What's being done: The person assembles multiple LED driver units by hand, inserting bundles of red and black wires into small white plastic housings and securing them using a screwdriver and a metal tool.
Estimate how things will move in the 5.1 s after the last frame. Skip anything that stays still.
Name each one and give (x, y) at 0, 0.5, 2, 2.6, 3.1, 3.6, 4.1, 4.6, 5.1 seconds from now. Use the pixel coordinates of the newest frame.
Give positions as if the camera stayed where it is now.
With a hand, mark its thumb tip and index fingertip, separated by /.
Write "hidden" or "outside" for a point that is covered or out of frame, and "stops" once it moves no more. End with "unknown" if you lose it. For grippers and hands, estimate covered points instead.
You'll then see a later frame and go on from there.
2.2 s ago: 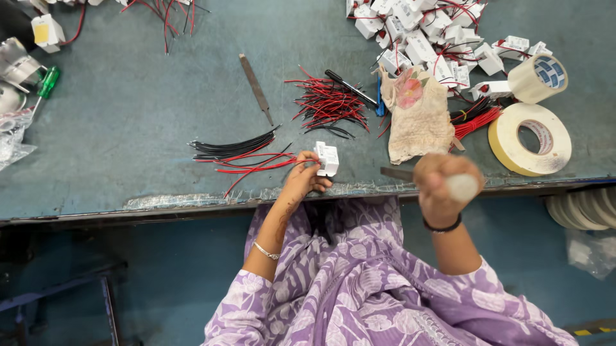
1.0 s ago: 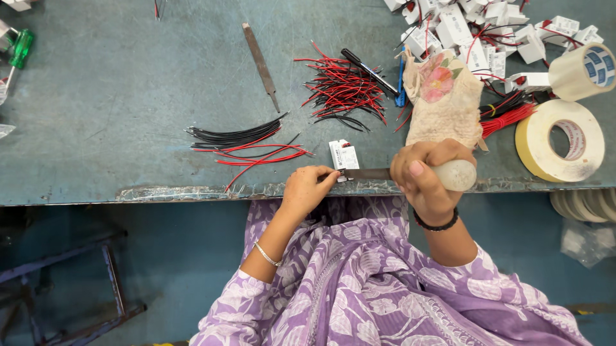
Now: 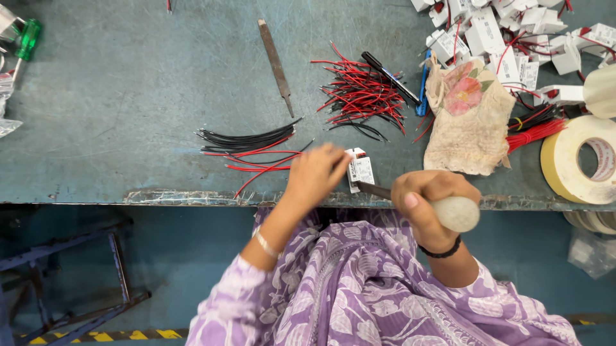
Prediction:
metal file with white handle: (412, 201) (417, 206) (408, 205) (403, 197) (397, 199) (404, 188) (410, 189) (397, 193) (400, 188)
left hand: (351, 159)/(343, 157) (319, 146)/(325, 134) (341, 192)/(340, 188) (345, 187)/(340, 186) (343, 184)/(338, 184) (348, 182)/(341, 182) (342, 180)/(337, 180) (343, 182)/(337, 183) (336, 183)/(332, 181)
right hand: (409, 194)/(434, 206) (415, 203)/(444, 215) (406, 201)/(434, 211) (401, 187)/(427, 198) (391, 191)/(418, 203) (403, 169)/(428, 181) (410, 171)/(436, 183) (393, 178)/(418, 193) (396, 170)/(423, 184)

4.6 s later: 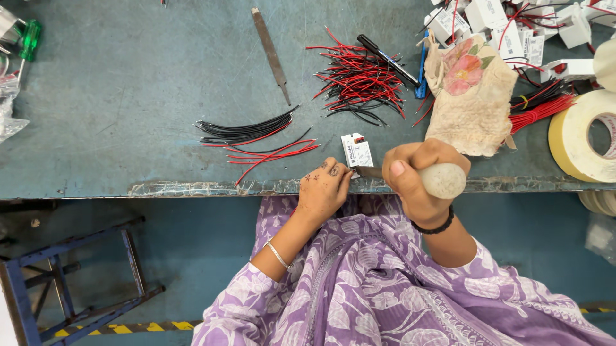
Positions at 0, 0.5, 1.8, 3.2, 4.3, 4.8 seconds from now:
white LED driver housing: (357, 154) (359, 154) (355, 152) (362, 130) outside outside
metal file with white handle: (402, 177) (406, 172) (411, 167) (493, 179) (511, 202) (511, 205)
small bunch of long red and black wires: (252, 137) (252, 137) (252, 137) (252, 137) (270, 136) (216, 118)
left hand: (351, 173)/(345, 174) (344, 174)/(340, 172) (344, 172)/(345, 166) (354, 120)/(345, 118) (300, 153)/(297, 123) (230, 121)/(229, 113)
right hand: (399, 162)/(424, 177) (402, 154)/(429, 167) (416, 152)/(439, 162) (522, 171)/(519, 173) (568, 203)/(565, 213) (565, 207)/(562, 217)

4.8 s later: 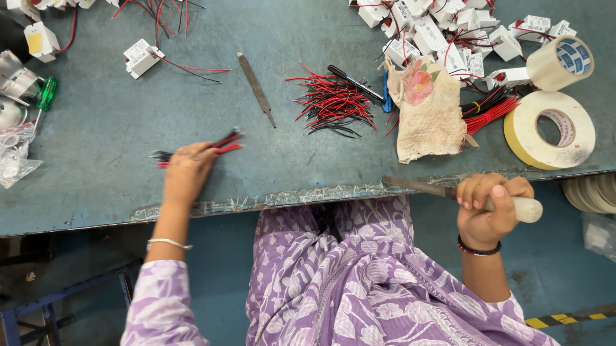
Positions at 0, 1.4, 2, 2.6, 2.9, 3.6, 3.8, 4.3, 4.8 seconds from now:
metal file with white handle: (460, 195) (483, 174) (524, 200) (370, 161) (366, 158) (369, 154) stops
small bunch of long red and black wires: (200, 151) (117, 153) stops
pile of short red and black wires: (333, 101) (351, 111) (348, 109) (320, 97) (318, 118) (328, 107) (335, 100) (385, 127) (386, 130)
left hand: (215, 156)/(213, 150) (346, 128)/(341, 102) (341, 120)/(333, 100) (311, 111)/(307, 103) (308, 127)/(304, 118) (320, 99)/(320, 93) (324, 106)/(322, 90) (365, 128)/(364, 120) (368, 144)/(374, 115)
right hand: (498, 188)/(500, 198) (471, 195)/(481, 207) (441, 206)/(460, 220) (306, 186)/(310, 173) (334, 183)/(340, 176) (355, 194)/(360, 191) (357, 185)/(359, 181) (376, 107)/(350, 111) (377, 111)/(362, 116)

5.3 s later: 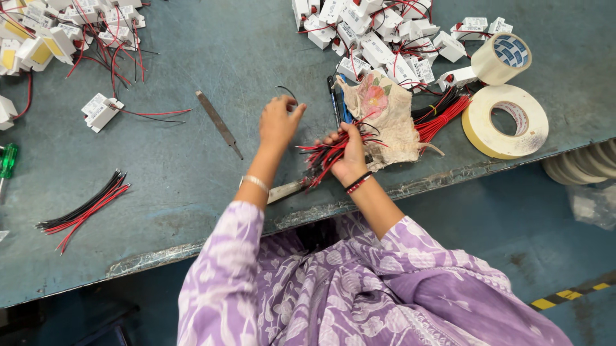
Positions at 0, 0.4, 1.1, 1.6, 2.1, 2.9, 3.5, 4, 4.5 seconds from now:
metal file with white handle: (298, 185) (298, 185) (298, 185) (298, 185) (323, 147) (305, 173) (252, 156) (251, 150) (251, 150)
pile of short red and black wires: (333, 152) (335, 152) (564, 90) (583, 57) (570, 76) stops
cream cloth with flower print: (386, 118) (386, 118) (386, 118) (386, 118) (386, 118) (536, 60) (487, 134) stops
banded bundle of red and black wires: (441, 115) (441, 115) (441, 115) (441, 115) (441, 115) (441, 115) (408, 128) (403, 149) (452, 129)
left hand: (305, 108)/(295, 106) (300, 115)/(295, 116) (267, 206)/(255, 188) (263, 205)/(251, 189) (265, 200)/(252, 185) (275, 202)/(266, 185) (239, 193)/(224, 185) (347, 136)/(347, 129) (354, 127)/(347, 125)
right hand: (341, 125)/(341, 134) (341, 122)/(342, 130) (605, 62)/(594, 72) outside/(594, 43) (417, 107)/(427, 92) (524, 80)/(547, 66) (438, 130)/(430, 104) (411, 142)/(401, 129) (459, 115)/(447, 112)

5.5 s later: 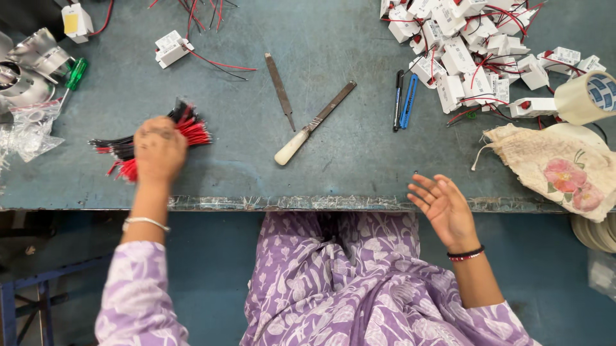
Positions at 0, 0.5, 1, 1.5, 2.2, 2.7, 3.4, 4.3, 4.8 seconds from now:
metal file with white handle: (314, 124) (314, 124) (312, 122) (293, 110) (256, 72) (224, 75) (236, 122) (243, 146) (455, 214)
bare metal file: (280, 91) (280, 91) (280, 91) (280, 91) (254, 55) (213, 65) (237, 102) (232, 111) (232, 111)
black marker pen: (398, 100) (398, 100) (398, 100) (396, 101) hidden hidden hidden (232, 158) (232, 158)
blue utility knife: (408, 101) (408, 101) (408, 101) (406, 94) (270, 98) (225, 94) hidden (239, 164) (239, 164)
white LED driver housing: (449, 93) (449, 93) (449, 93) (449, 93) (449, 93) (446, 95) (436, 103) (353, 180) (358, 179)
left hand: (178, 126)/(164, 120) (397, 208)/(393, 202) (298, 146)/(304, 136) (289, 133)/(295, 119) (274, 91)/(254, 69) (231, 97)/(211, 81) (246, 136)/(232, 122) (230, 179)/(228, 170) (365, 201)/(360, 168)
right hand: (441, 183)/(433, 177) (421, 195)/(405, 194) outside/(614, 107) (384, 114)/(397, 109) (424, 104)/(434, 93) (443, 109)/(444, 95) (426, 127)/(419, 121) (369, 191)/(378, 179) (423, 210)/(434, 202)

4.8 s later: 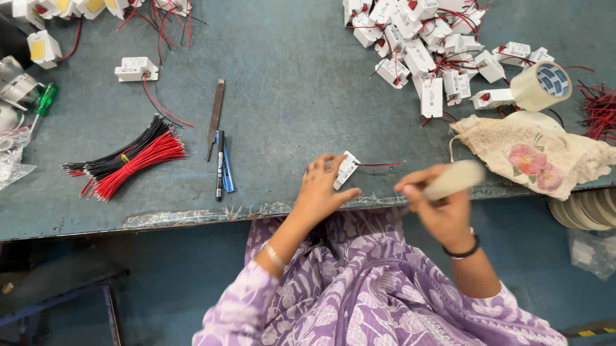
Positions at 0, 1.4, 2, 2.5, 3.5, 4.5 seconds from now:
metal file with white handle: (438, 190) (372, 136) (465, 76) (414, 150) (500, 162) (381, 150)
white LED driver housing: (345, 169) (337, 155) (331, 121) (331, 111) stops
white LED driver housing: (432, 97) (432, 97) (426, 99) (363, 141) (344, 171) (344, 172)
left hand: (353, 190)/(345, 159) (332, 169)/(329, 170) (334, 152)/(329, 141) (311, 162)/(318, 159) (344, 188)/(348, 186) (344, 186)/(348, 185)
right hand: (408, 188)/(417, 179) (410, 113)/(389, 129) (431, 79)/(450, 83) (380, 146)/(377, 135) (526, 138)/(537, 145) (430, 122)/(399, 143)

